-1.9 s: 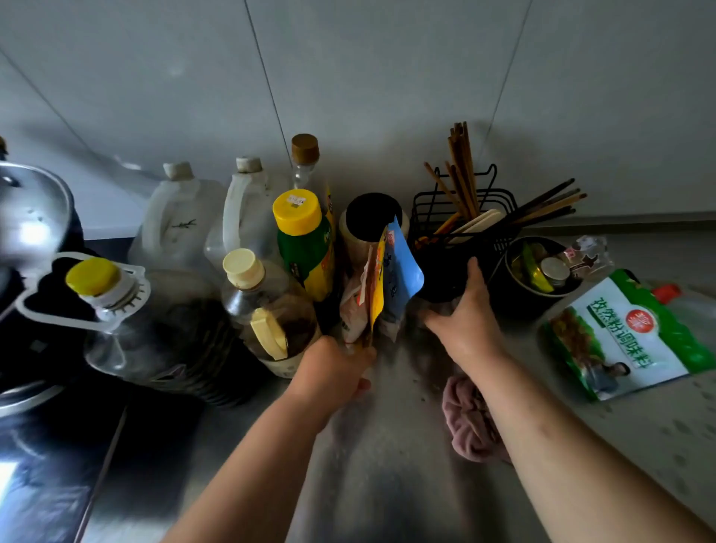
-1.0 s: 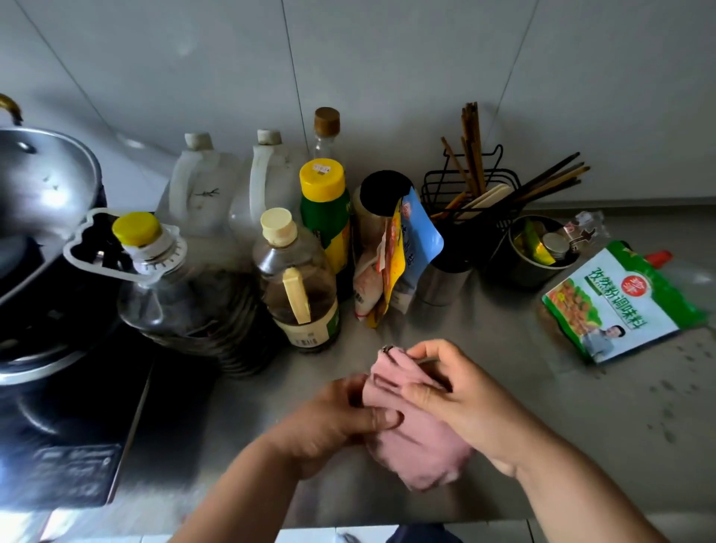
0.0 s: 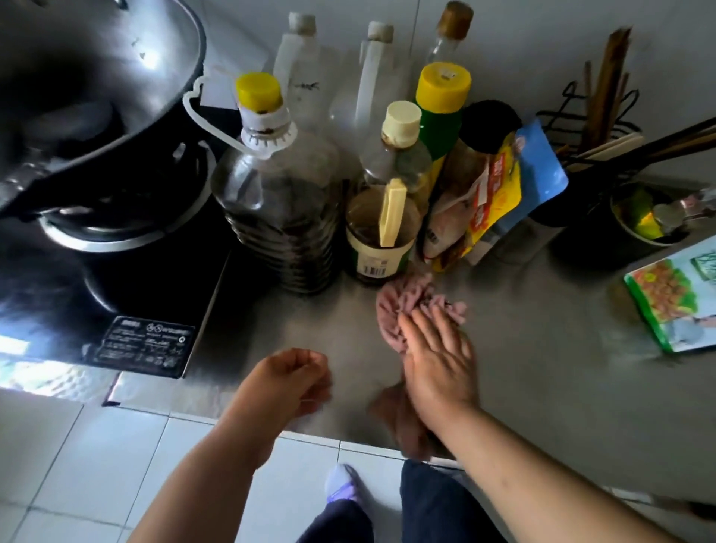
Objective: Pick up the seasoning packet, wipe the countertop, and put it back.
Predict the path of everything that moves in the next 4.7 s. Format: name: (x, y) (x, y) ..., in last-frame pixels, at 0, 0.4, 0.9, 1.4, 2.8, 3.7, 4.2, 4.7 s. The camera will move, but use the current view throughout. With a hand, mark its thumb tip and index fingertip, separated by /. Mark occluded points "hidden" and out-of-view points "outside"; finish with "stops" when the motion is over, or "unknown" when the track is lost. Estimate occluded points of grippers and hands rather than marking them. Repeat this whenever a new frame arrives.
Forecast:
pink cloth: (414, 336) (376, 402) (706, 440) outside (595, 316) (593, 310) (602, 305) (602, 312)
green and white seasoning packet: (677, 297) (677, 297) (677, 297) (677, 297) (462, 255) (476, 124) (450, 203) (449, 200)
left hand: (326, 361)/(332, 370) (365, 375)/(377, 373) (635, 441)/(635, 444) outside (474, 299)/(474, 324) (513, 189)/(470, 228) (438, 232)/(424, 228) (454, 268)/(441, 283)
right hand: (405, 358)/(399, 326) (390, 452)/(364, 409) (714, 473)/(682, 430) outside (561, 340)/(551, 314) (559, 343)/(546, 319) (567, 335)/(548, 318) (558, 341)/(543, 314)

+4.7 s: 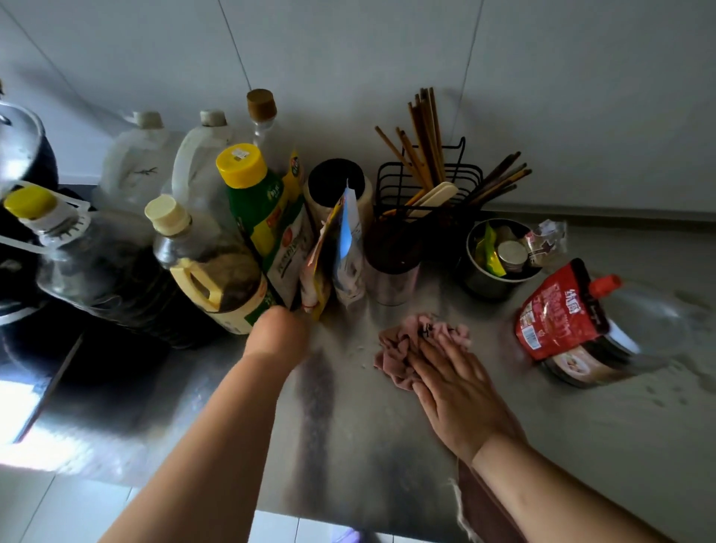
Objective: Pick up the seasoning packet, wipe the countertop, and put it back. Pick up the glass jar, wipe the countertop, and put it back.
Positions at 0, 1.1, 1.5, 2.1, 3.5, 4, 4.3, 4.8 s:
pink cloth: (423, 358) (522, 421) (522, 421) (522, 421) (551, 410) (426, 414) (387, 462) (387, 462)
green and white seasoning packet: (290, 255) (280, 268) stops
red spouted sauce pouch: (559, 311) (570, 300) (410, 322) (278, 276) (291, 222) stops
glass jar with clear lid: (618, 341) (612, 332) (498, 333) (382, 315) (373, 309) (373, 309) (368, 313) (287, 329)
left hand: (303, 318)/(298, 332) (557, 329)/(557, 298) (389, 339)/(398, 334) (269, 297)/(262, 258) (401, 360)/(411, 355) (319, 381)/(310, 366) (274, 419)/(275, 405) (209, 410)/(187, 389)
right hand: (417, 383)/(413, 354) (575, 367)/(629, 316) (470, 386)/(504, 306) (367, 372)/(400, 310) (493, 350)/(491, 327) (394, 424)/(397, 379) (333, 330)/(378, 288) (249, 363)/(314, 307)

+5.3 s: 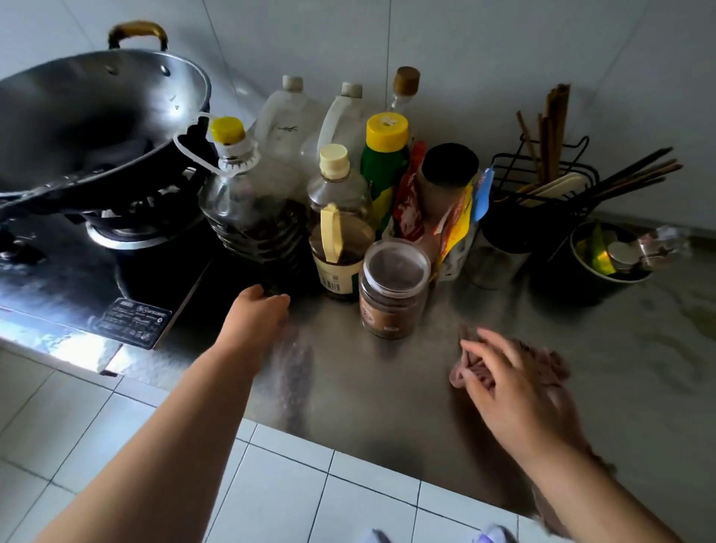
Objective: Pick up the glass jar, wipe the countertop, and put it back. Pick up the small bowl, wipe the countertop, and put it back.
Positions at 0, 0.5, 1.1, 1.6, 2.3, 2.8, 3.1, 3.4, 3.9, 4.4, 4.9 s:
pink cloth: (531, 392) (478, 388) (550, 390) (682, 398) (703, 368) (694, 376) (680, 373) (659, 357) (650, 323) (698, 288) outside
small metal bowl of seasonings: (604, 261) (604, 261) (604, 261) (604, 261) (609, 256) (579, 276) (488, 305) (450, 297) stops
left hand: (285, 300)/(283, 287) (367, 363)/(375, 359) (431, 355)/(435, 355) (599, 279)/(568, 289) (612, 264)/(612, 275) (588, 306)/(604, 308) (503, 333)/(521, 328) (481, 316)/(486, 317) (549, 324)/(548, 334) (599, 314)/(602, 321) (658, 315)/(657, 320)
right hand: (466, 369)/(466, 344) (440, 362)/(443, 327) (514, 357)/(516, 323) (604, 405)/(587, 373) (596, 376)/(564, 352) (593, 379)/(563, 355) (583, 363)/(555, 336) (554, 326)/(536, 313) (571, 289)/(555, 267) (625, 256)/(606, 243) outside

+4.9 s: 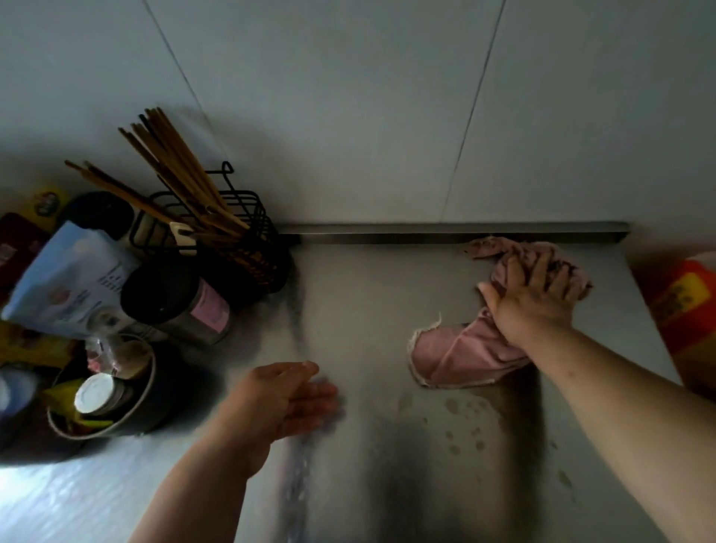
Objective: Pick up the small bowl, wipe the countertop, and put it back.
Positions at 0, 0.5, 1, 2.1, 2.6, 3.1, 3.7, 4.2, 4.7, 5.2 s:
pink cloth: (492, 319) (492, 356) (382, 419) (287, 493) (465, 541) (412, 500) (578, 344) (608, 439) (293, 472) (493, 506)
left hand: (313, 367)/(325, 368) (274, 408)/(287, 408) (231, 456)/(247, 456) (114, 530)/(144, 517) (201, 511)/(225, 500) (345, 417)/(357, 420) (423, 361)/(430, 360) (388, 413)/(395, 409) (236, 505)/(255, 512) (340, 516)/(349, 508)
right hand: (483, 281)/(517, 259) (476, 341)/(513, 312) (360, 413)/(398, 396) (249, 483)/(271, 445) (476, 480)/(502, 444) (384, 436)/(381, 406) (599, 301)/(614, 280) (627, 414)/(654, 386) (263, 515)/(268, 466) (492, 516)/(500, 471)

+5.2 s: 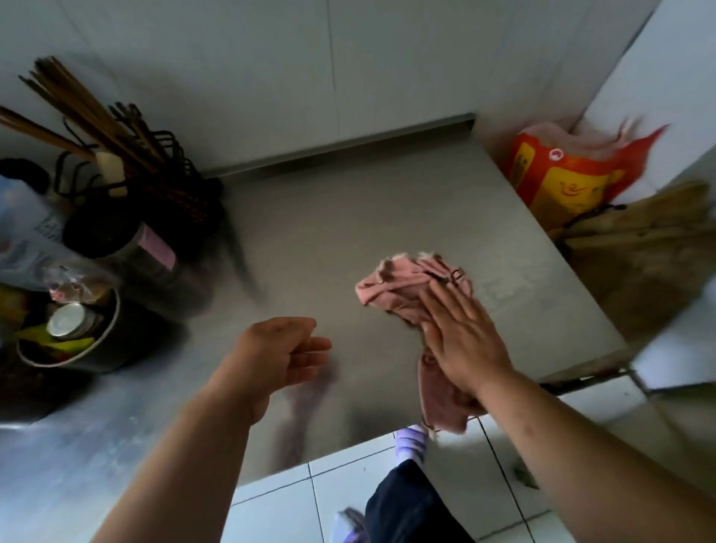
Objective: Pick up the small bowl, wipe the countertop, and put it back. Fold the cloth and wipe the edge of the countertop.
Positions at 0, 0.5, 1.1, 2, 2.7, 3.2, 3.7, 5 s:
pink cloth: (427, 319) (545, 354) (441, 408) (292, 410) (283, 400) (285, 365) (276, 386) (280, 297)
left hand: (312, 323)/(320, 327) (368, 295)/(373, 298) (331, 350)/(341, 354) (242, 325)/(270, 336) (244, 354)/(247, 330) (173, 310)/(210, 310) (177, 356)/(176, 350) (217, 284)/(220, 290)
right hand: (427, 322)/(428, 298) (598, 298)/(607, 306) (446, 382)/(466, 378) (385, 371)/(384, 352) (338, 308)/(334, 313) (382, 272)/(373, 288) (346, 314)/(345, 323) (256, 308)/(307, 279)

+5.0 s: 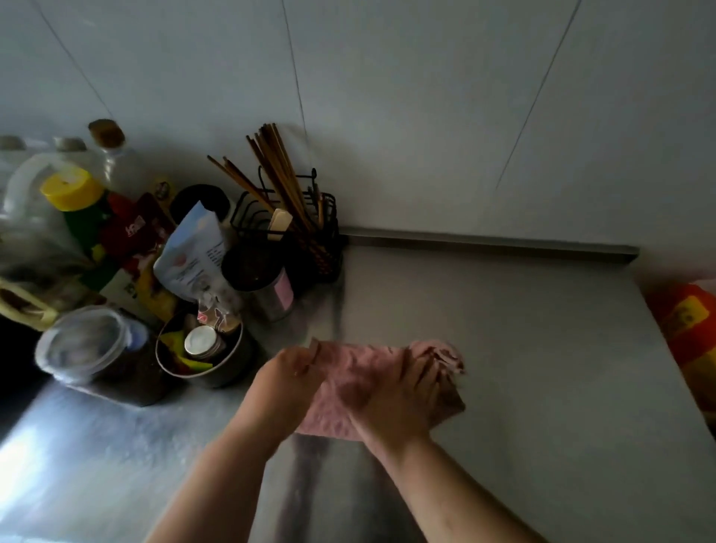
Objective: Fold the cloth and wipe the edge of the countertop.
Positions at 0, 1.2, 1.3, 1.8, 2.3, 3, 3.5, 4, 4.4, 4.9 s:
pink cloth: (375, 386) (476, 256) (501, 259) (599, 280) (407, 280) (548, 291) (621, 349) (424, 433) (477, 380) outside
left hand: (327, 360)/(327, 365) (421, 289)/(420, 282) (432, 287)/(430, 281) (437, 297)/(436, 292) (379, 311)/(381, 307) (469, 301)/(469, 298) (523, 309)/(520, 307) (435, 348)/(438, 347) (294, 457)/(293, 457) (244, 531)/(249, 523)
right hand: (347, 384)/(399, 365) (479, 269)/(471, 251) (506, 271)/(498, 255) (596, 262)/(594, 260) (395, 284)/(415, 261) (542, 283)/(552, 272) (619, 341)/(657, 318) (415, 435)/(412, 389) (460, 370)/(497, 350) outside/(231, 525)

